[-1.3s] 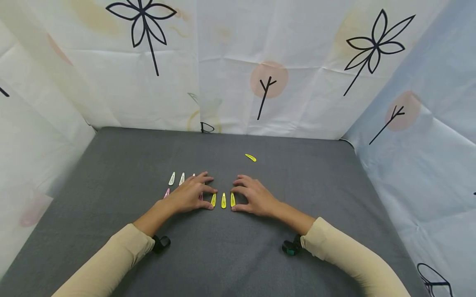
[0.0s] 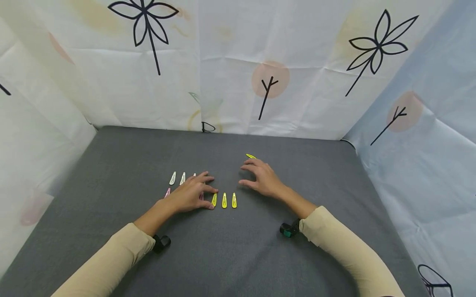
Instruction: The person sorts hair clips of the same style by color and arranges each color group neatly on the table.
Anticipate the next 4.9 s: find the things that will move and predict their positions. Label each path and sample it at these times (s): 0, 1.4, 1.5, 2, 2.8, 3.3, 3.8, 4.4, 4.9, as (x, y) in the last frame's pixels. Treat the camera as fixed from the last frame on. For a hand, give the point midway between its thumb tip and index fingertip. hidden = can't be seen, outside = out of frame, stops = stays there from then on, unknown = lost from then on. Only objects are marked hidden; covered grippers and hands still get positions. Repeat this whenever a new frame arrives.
right hand: (239, 177) (252, 159) stops

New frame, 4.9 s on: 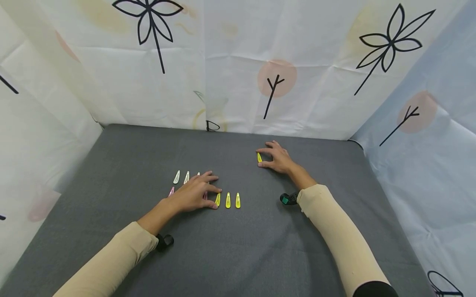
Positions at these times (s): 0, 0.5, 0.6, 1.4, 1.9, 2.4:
yellow snap hair clip: (260, 158) (264, 161) (263, 166) (252, 198) (248, 201) hidden
right hand: (258, 158) (262, 163) (261, 167) (249, 201) (245, 204) unknown

